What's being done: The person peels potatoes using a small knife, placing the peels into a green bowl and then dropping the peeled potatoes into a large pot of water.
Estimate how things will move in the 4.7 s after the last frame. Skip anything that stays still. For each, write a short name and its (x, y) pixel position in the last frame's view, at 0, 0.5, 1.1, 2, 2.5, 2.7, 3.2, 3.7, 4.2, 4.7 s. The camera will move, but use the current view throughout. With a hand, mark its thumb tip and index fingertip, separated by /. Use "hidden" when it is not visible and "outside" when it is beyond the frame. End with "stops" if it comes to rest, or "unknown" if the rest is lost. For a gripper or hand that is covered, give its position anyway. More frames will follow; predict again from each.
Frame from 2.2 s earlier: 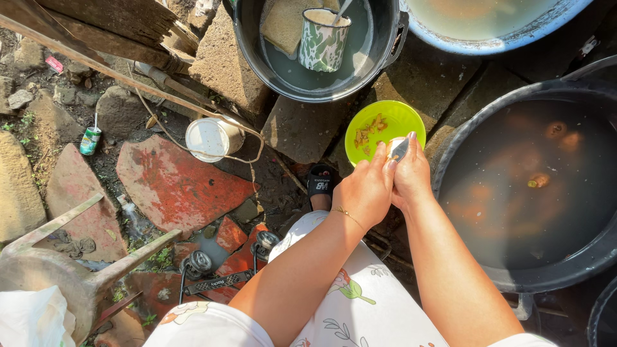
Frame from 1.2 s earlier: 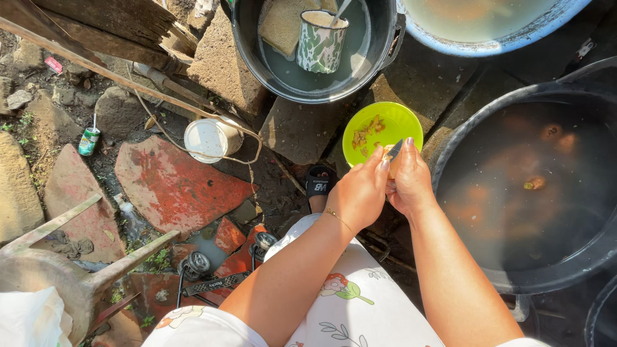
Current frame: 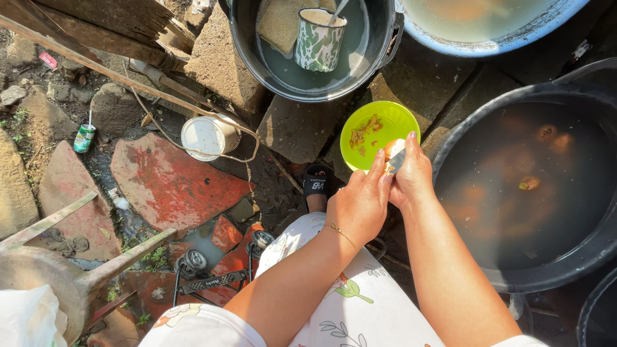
small paring knife: (393, 164) (398, 148) (394, 165) (386, 145) (384, 142) (394, 159) (388, 144) (409, 166) (410, 151) (405, 142)
partly peeled potato: (396, 152) (397, 155) (397, 155) (389, 166) (387, 167) (396, 158) (401, 161) (407, 155) (408, 152) (407, 160)
left hand: (389, 181)/(382, 153) (390, 160)/(383, 146) (388, 178)/(382, 155) (383, 152)/(380, 139) (379, 150)/(375, 138) (385, 171)/(383, 152) (381, 153)/(381, 143) (404, 183)/(396, 154) (401, 168)/(394, 147) (401, 152)/(394, 140)
right hand: (417, 134)/(394, 134) (412, 134)/(393, 135) (421, 137)/(396, 143) (407, 144)/(385, 149) (407, 145)/(384, 150) (422, 141)/(393, 148) (431, 142)/(396, 153) (423, 134)/(401, 139) (426, 125)/(404, 142) (416, 137)/(394, 148)

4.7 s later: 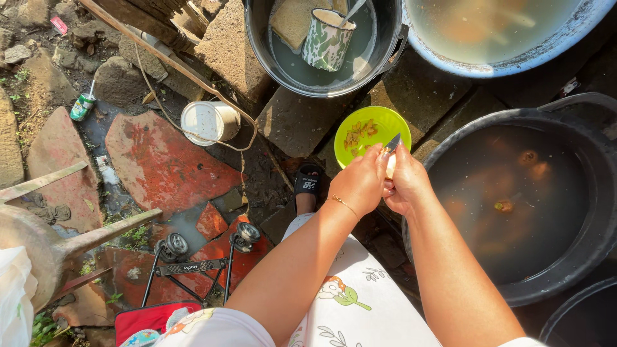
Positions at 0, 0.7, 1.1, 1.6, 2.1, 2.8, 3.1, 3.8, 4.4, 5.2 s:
small paring knife: (390, 147) (388, 146) (394, 158) (397, 164) (387, 149) (380, 137) (388, 150) (398, 165) (391, 148) (392, 160)
partly peeled potato: (391, 165) (390, 162) (393, 154) (394, 155) (386, 160) (382, 163) (384, 155) (393, 158) (388, 160) (390, 153)
left hand: (385, 156)/(381, 144) (383, 159)/(377, 138) (387, 173)/(380, 149) (390, 179)/(384, 150) (378, 164)/(373, 143) (376, 143)/(374, 148) (379, 163)/(371, 148) (391, 181)/(387, 150) (384, 160)/(380, 139) (385, 176)/(381, 149)

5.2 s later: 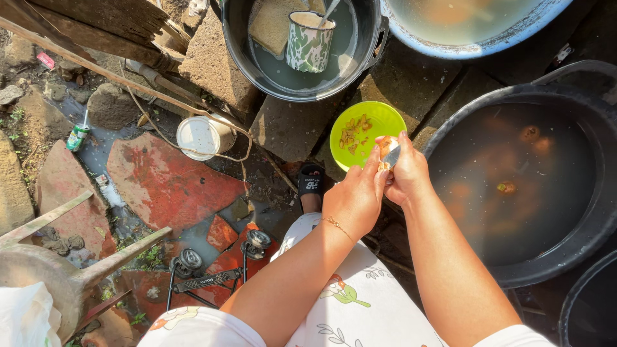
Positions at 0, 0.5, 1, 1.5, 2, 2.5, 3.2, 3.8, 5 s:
small paring knife: (389, 158) (384, 138) (393, 153) (395, 160) (379, 137) (384, 166) (377, 167) (379, 164) (379, 160)
partly peeled potato: (389, 150) (387, 158) (391, 152) (390, 151) (383, 164) (395, 149) (396, 154) (403, 163) (389, 152)
left hand: (384, 175)/(377, 148) (382, 151)/(373, 138) (386, 167)/(377, 144) (387, 175)/(380, 146) (375, 148)/(369, 135) (375, 180)/(371, 157) (367, 176)/(371, 149) (363, 161)/(353, 150) (378, 164)/(375, 142)
right hand: (405, 132)/(381, 140) (396, 135)/(378, 145) (401, 135)/(384, 144) (406, 140)/(386, 145) (392, 147)/(376, 156) (411, 132)/(390, 140) (396, 134)/(386, 149) (390, 147)/(393, 162) (410, 135)/(387, 137)

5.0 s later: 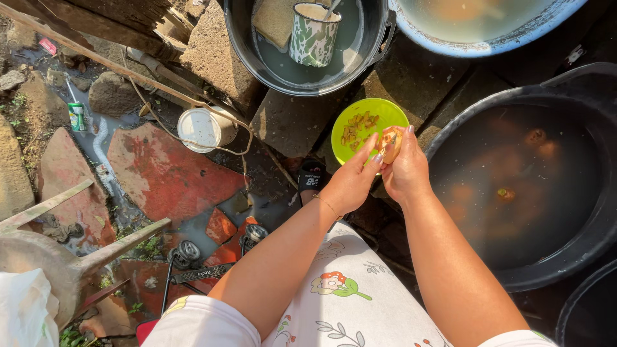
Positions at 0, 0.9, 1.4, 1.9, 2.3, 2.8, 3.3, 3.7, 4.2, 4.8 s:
small paring knife: (381, 153) (394, 156) (386, 139) (398, 152) (389, 137) (400, 146) (399, 153) (399, 142) (398, 152) (389, 136)
left hand: (379, 157)/(377, 135) (387, 169)/(383, 142) (381, 148)/(373, 135) (394, 161)/(387, 140) (384, 146)/(381, 134) (392, 158)/(383, 140) (393, 168)/(387, 139) (393, 156)/(384, 136) (392, 165)/(384, 139) (384, 144)/(376, 125)
right hand: (412, 128)/(389, 130) (418, 134)/(393, 137) (406, 136)/(385, 143) (420, 134)/(396, 136) (409, 136)/(389, 142) (416, 133)/(393, 134) (419, 128)/(391, 134) (402, 130)/(391, 136) (413, 126)/(389, 131) (404, 130)/(378, 135)

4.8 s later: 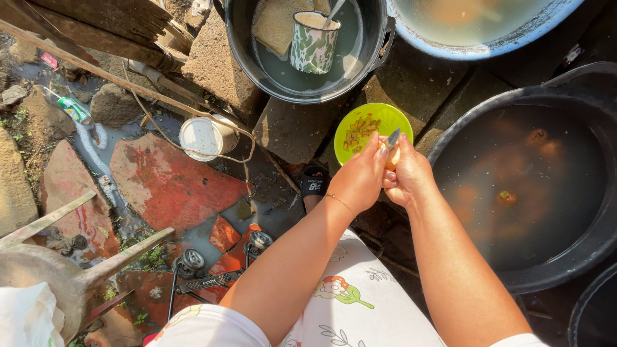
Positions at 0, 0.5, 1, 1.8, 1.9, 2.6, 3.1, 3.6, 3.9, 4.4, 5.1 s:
small paring knife: (390, 142) (401, 149) (388, 137) (396, 149) (399, 154) (396, 147) (387, 132) (401, 160) (401, 154) (396, 137) (390, 139)
left hand: (386, 150)/(377, 131) (394, 160)/(385, 142) (383, 144)/(377, 144) (387, 158)/(383, 142) (389, 162)/(384, 143) (389, 157)/(384, 141) (384, 141)/(382, 139) (395, 173)/(389, 147) (397, 168)/(391, 142) (393, 149)/(384, 133) (387, 149)/(379, 137)
right hand: (405, 136)/(380, 141) (413, 133)/(386, 141) (403, 139)/(385, 146) (413, 138)/(393, 147) (414, 137)/(392, 146) (409, 138)/(392, 143) (403, 141)/(386, 145) (410, 138)/(390, 142) (414, 134)/(396, 136) (404, 133)/(395, 139) (401, 141)/(388, 148)

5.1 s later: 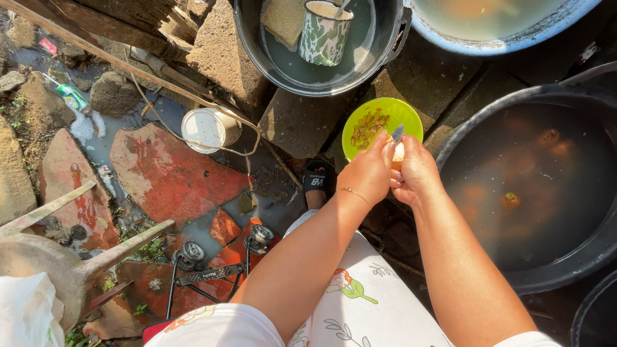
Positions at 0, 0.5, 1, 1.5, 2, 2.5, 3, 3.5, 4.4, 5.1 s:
small paring knife: (396, 135) (404, 157) (393, 136) (399, 148) (401, 148) (395, 134) (397, 138) (390, 134) (402, 141) (389, 129)
left hand: (393, 145)/(385, 132) (396, 168)/(390, 146) (389, 144)/(383, 129) (392, 160)/(384, 141) (393, 160)/(389, 138) (387, 141)/(385, 130) (389, 149)/(383, 135) (386, 144)/(380, 133) (393, 151)/(387, 134) (385, 135)/(385, 131)
right hand: (406, 137)/(393, 144) (410, 137)/(387, 142) (403, 133)/(388, 143) (411, 134)/(387, 140) (414, 135)/(395, 137) (404, 137)/(394, 141) (410, 131)/(397, 139) (408, 133)/(396, 139) (418, 130)/(402, 137) (419, 135)/(399, 141)

